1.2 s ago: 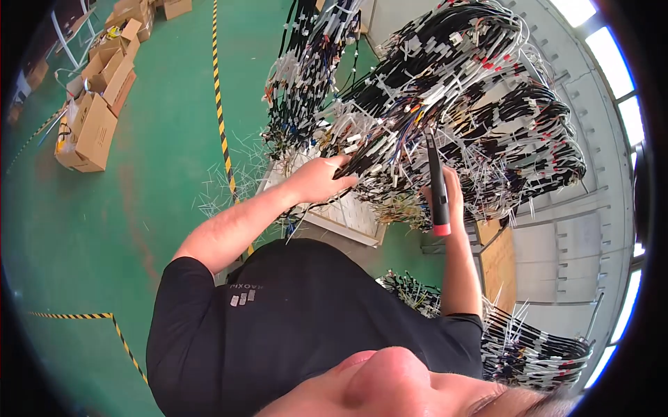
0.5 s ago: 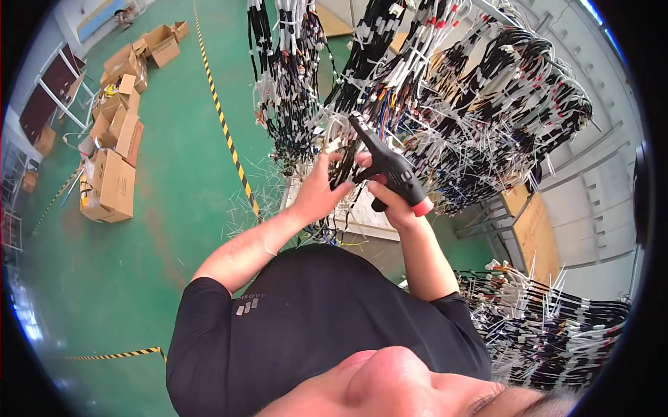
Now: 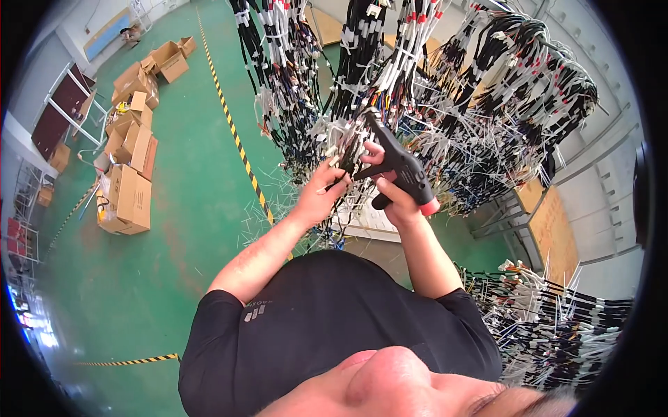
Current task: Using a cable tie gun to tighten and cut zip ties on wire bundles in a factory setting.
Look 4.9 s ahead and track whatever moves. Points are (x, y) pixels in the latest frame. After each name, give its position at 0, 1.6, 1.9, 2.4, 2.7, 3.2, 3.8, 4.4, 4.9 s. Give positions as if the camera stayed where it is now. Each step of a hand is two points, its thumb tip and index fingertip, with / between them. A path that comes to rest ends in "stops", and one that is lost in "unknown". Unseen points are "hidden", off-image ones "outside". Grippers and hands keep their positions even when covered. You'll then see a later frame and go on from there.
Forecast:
black cable tie gun with red cap: (403, 167) (407, 171) (408, 170) (411, 177) (415, 184) (400, 195) (401, 193) (402, 182) (391, 177)
wire harness bundle with white zip ties: (378, 99) (375, 115) (377, 110) (378, 110) (374, 109) (369, 113) (359, 112) (345, 112) (335, 114)
left hand: (346, 183)/(347, 178) (303, 178)/(313, 202) (306, 177)/(315, 203) (334, 190)/(336, 212) (335, 188)/(338, 208) (342, 195)/(331, 164) (321, 172)/(326, 170) (292, 155)/(292, 174) (285, 158)/(283, 185)
right hand: (378, 184)/(378, 149) (394, 174)/(388, 156) (391, 176)/(386, 158) (394, 187)/(391, 169) (399, 185)/(410, 180) (402, 189)/(407, 170) (382, 201)/(386, 180) (385, 192)/(383, 174) (375, 188)/(373, 170)

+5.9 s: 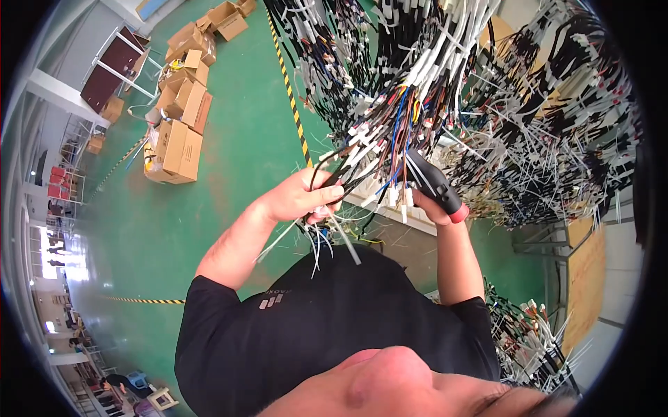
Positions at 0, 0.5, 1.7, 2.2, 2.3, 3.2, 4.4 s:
black cable tie gun with red cap: (435, 185) (428, 180) (403, 199) (416, 178) (414, 177) (424, 171) (409, 191)
wire harness bundle with white zip ties: (401, 113) (398, 108) (371, 103) (345, 97) (343, 96) (342, 97) (370, 101)
left hand: (341, 189)/(332, 206) (334, 180)/(344, 178) (275, 153)/(305, 163) (247, 148)/(285, 163) (245, 147)/(281, 164) (252, 156)/(284, 176) (275, 160)/(303, 177)
right hand: (406, 194)/(404, 161) (402, 187)/(399, 154) (382, 207)/(384, 179) (393, 184)/(397, 159) (393, 183)/(394, 159) (399, 193)/(384, 165) (405, 188)/(413, 168)

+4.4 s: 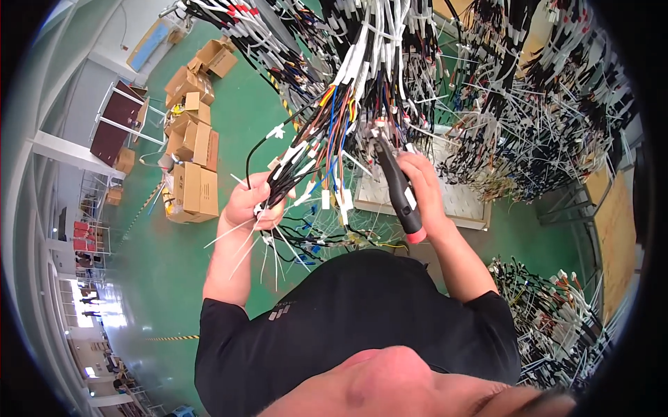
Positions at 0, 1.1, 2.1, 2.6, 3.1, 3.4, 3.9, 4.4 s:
black cable tie gun with red cap: (399, 188) (430, 154) (394, 124) (477, 157) (484, 151) (449, 164) (451, 152) (435, 170)
wire harness bundle with white zip ties: (336, 113) (361, 109) (361, 113) (368, 107) (370, 111) (369, 106) (363, 109) (363, 108)
left hand: (263, 185)/(292, 195) (323, 176)/(339, 173) (321, 172)/(332, 173) (325, 167)/(333, 175) (332, 173)/(338, 182) (341, 178)/(342, 180) (339, 181)/(338, 183) (346, 185)/(348, 185)
right hand: (396, 186)/(396, 164) (401, 179)/(399, 141) (379, 165)/(366, 127) (446, 191)/(442, 144) (461, 179)/(452, 134) (446, 200)/(426, 160) (447, 194)/(428, 150) (440, 198)/(404, 159)

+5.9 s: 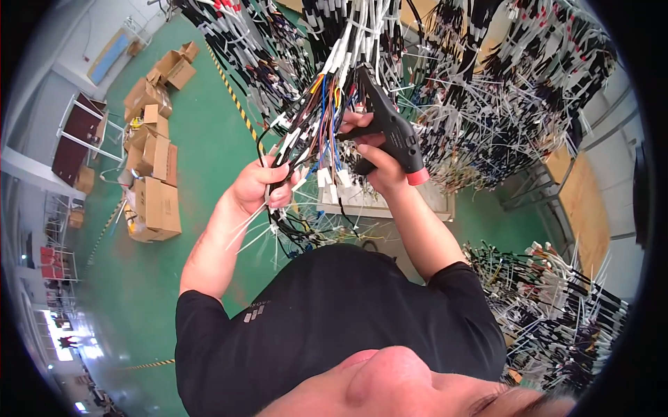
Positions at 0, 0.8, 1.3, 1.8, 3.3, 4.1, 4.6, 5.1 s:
black cable tie gun with red cap: (392, 129) (391, 119) (392, 156) (353, 157) (347, 162) (383, 162) (376, 180) (356, 221)
wire harness bundle with white zip ties: (327, 102) (321, 105) (316, 102) (293, 105) (285, 110) (304, 109) (319, 101) (327, 100)
left hand: (285, 163)/(295, 179) (283, 160)/(281, 156) (249, 175)/(266, 187) (242, 184)/(255, 194) (239, 189)/(249, 194) (258, 194)/(291, 176) (265, 177)/(282, 184) (276, 173)/(306, 163)
right hand: (361, 150)/(361, 123) (380, 149)/(361, 110) (374, 176)/(362, 144) (342, 177)/(324, 144) (332, 182)/(315, 152) (366, 178)/(354, 165) (367, 174)/(370, 154) (343, 243)/(323, 210)

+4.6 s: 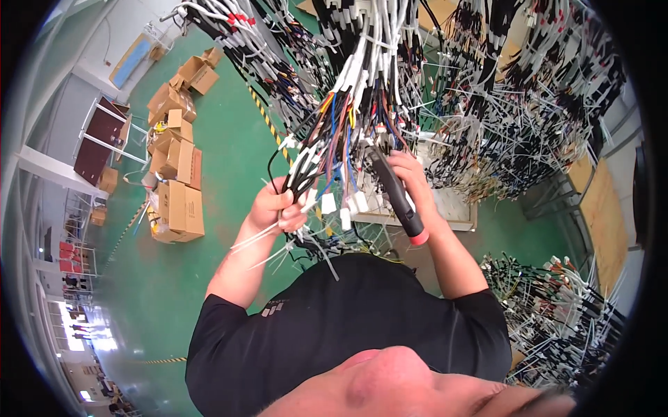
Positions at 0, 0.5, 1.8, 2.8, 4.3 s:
black cable tie gun with red cap: (396, 195) (374, 236) (390, 265) (391, 226) (361, 246)
wire harness bundle with white zip ties: (338, 117) (346, 116) (351, 125) (364, 115) (335, 126)
left hand: (285, 193)/(302, 199) (296, 188)/(326, 178) (284, 235)/(289, 238) (280, 250)/(270, 265) (264, 245)/(254, 266)
right hand: (387, 189)/(391, 169) (360, 258)/(342, 225) (365, 277)/(372, 250) (376, 240)/(368, 221) (343, 259)/(339, 231)

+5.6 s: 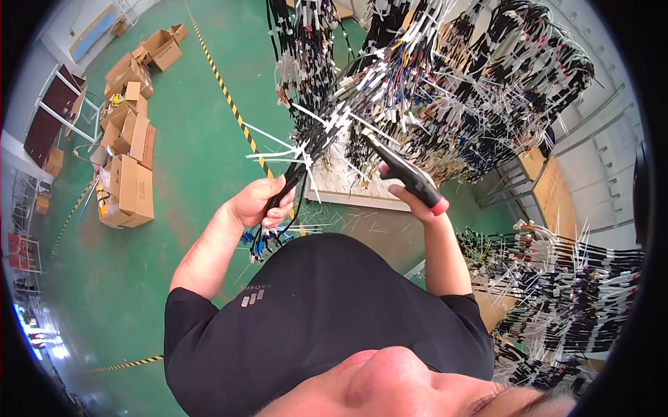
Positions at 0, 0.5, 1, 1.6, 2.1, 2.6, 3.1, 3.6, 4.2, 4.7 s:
black cable tie gun with red cap: (410, 177) (386, 189) (373, 200) (369, 196) (379, 190) (378, 191) (373, 194) (370, 195) (385, 186) (411, 149)
wire harness bundle with white zip ties: (395, 68) (390, 76) (390, 74) (387, 77) (384, 80) (386, 80) (390, 81) (386, 83) (389, 71) (397, 67)
right hand: (389, 185)/(389, 163) (368, 202)/(362, 180) (370, 201)/(368, 179) (378, 192)/(374, 171) (362, 205)/(358, 180) (358, 208)/(355, 181) (354, 206)/(353, 184) (348, 206)/(343, 182) (371, 195)/(369, 171) (392, 167)/(387, 143)

